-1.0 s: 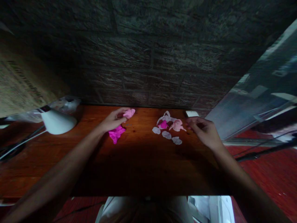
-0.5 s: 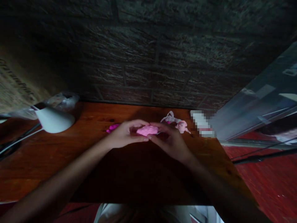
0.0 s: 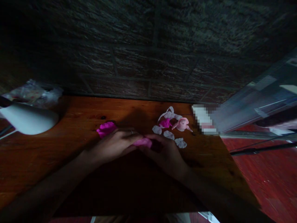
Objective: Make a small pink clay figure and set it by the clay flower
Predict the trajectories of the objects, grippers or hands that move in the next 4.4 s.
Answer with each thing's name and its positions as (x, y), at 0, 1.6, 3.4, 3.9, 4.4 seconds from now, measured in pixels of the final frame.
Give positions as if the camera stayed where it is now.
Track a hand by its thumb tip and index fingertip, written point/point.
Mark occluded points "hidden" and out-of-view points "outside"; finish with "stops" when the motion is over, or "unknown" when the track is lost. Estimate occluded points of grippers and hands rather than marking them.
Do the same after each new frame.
large pink clay piece: (143, 143) hidden (158, 151) (146, 139) (134, 128)
left hand: (142, 143)/(146, 142) (118, 102)/(125, 132) (143, 134)/(149, 122) (165, 169)/(167, 151) (136, 120)/(140, 121)

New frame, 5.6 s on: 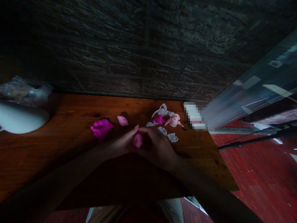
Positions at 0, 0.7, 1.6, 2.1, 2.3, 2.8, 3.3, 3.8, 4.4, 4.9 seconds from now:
large pink clay piece: (138, 141) (145, 138) (142, 137) (141, 131) (139, 135) (138, 143) (142, 137) (143, 143) (140, 148) (139, 143)
left hand: (142, 122)/(145, 144) (139, 127)/(147, 131) (146, 141)/(149, 139) (140, 128)/(140, 136) (142, 134)/(139, 142) (143, 138)/(134, 154) (148, 142)/(143, 155) (149, 146)/(139, 157) (144, 140)/(134, 150) (141, 132)/(137, 146)
right hand: (134, 148)/(134, 132) (141, 138)/(137, 141) (141, 135)/(139, 144) (139, 136)/(140, 140) (139, 140)/(143, 144) (140, 140)/(144, 150) (144, 134)/(140, 145) (140, 141)/(137, 152) (140, 140)/(150, 151) (137, 143)/(144, 154)

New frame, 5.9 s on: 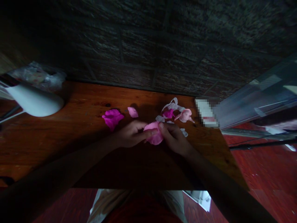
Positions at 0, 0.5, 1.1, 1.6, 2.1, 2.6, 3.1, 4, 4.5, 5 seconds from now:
large pink clay piece: (154, 133) (151, 131) (153, 124) (155, 127) (157, 124) (157, 128) (155, 123) (152, 132) (150, 124) (153, 124)
right hand: (157, 124)/(150, 138) (154, 128)/(156, 141) (156, 122)/(156, 135) (157, 121)/(158, 130) (157, 120)/(157, 122) (156, 121)/(154, 120) (156, 120)/(155, 117) (153, 123)/(151, 121) (154, 121)/(153, 120) (157, 119)/(156, 119)

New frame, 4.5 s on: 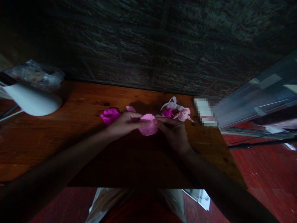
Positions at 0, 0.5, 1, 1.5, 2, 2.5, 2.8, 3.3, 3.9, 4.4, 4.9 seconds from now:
right hand: (152, 121)/(151, 120) (155, 119)/(154, 119) (152, 125)/(154, 126) (153, 124)/(155, 127) (155, 123)/(151, 123) (153, 126)/(148, 121) (152, 127)/(148, 120) (153, 124)/(151, 122) (151, 126)/(148, 125) (152, 126)/(150, 126) (154, 125)/(152, 126)

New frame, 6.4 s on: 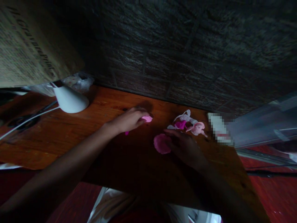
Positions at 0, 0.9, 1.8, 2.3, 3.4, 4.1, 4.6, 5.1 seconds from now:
large pink clay piece: (162, 144) (165, 144) (165, 144) (165, 144) (168, 138) (173, 132) (175, 129) (168, 131)
pink clay wedge: (147, 118) (168, 130) (169, 130) (146, 116) (150, 118) stops
small pink clay piece: hidden hidden (183, 130) (188, 134) (183, 142) (188, 136) (185, 137) (184, 139)
left hand: (146, 120)/(152, 118) (166, 137)/(171, 128) (168, 134)/(164, 130) (146, 118)/(148, 116) (167, 140)/(171, 132) (166, 136)/(165, 131) (170, 134)/(173, 121) (169, 137)/(173, 126)
right hand: (166, 140)/(162, 132) (169, 138)/(169, 128) (184, 126)/(187, 129) (185, 128)/(180, 127) (166, 147)/(168, 140) (176, 133)/(174, 137) (170, 135)/(173, 135) (173, 133)/(170, 133)

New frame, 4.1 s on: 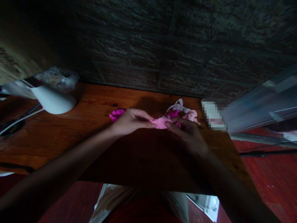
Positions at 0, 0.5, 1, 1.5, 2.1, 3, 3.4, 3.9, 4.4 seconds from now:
large pink clay piece: (161, 123) (164, 120) (157, 122) (152, 119) (148, 121) (136, 118) (146, 121) (138, 122) (141, 124)
small pink clay piece: (178, 125) (176, 126) (173, 128) hidden hidden (173, 132) (168, 131) stops
left hand: (156, 127)/(156, 122) (159, 125)/(164, 112) (159, 128)/(163, 117) (158, 122)/(160, 117) (158, 113)/(150, 121) (143, 94)/(139, 119) (153, 111)/(154, 111) (147, 99)/(139, 119) (154, 107)/(153, 117)
right hand: (165, 123)/(165, 127) (160, 126)/(164, 126) (161, 124)/(161, 124) (167, 120)/(166, 118) (180, 107)/(173, 127) (169, 113)/(165, 128) (164, 122)/(160, 121) (162, 119)/(161, 124) (163, 120)/(160, 125)

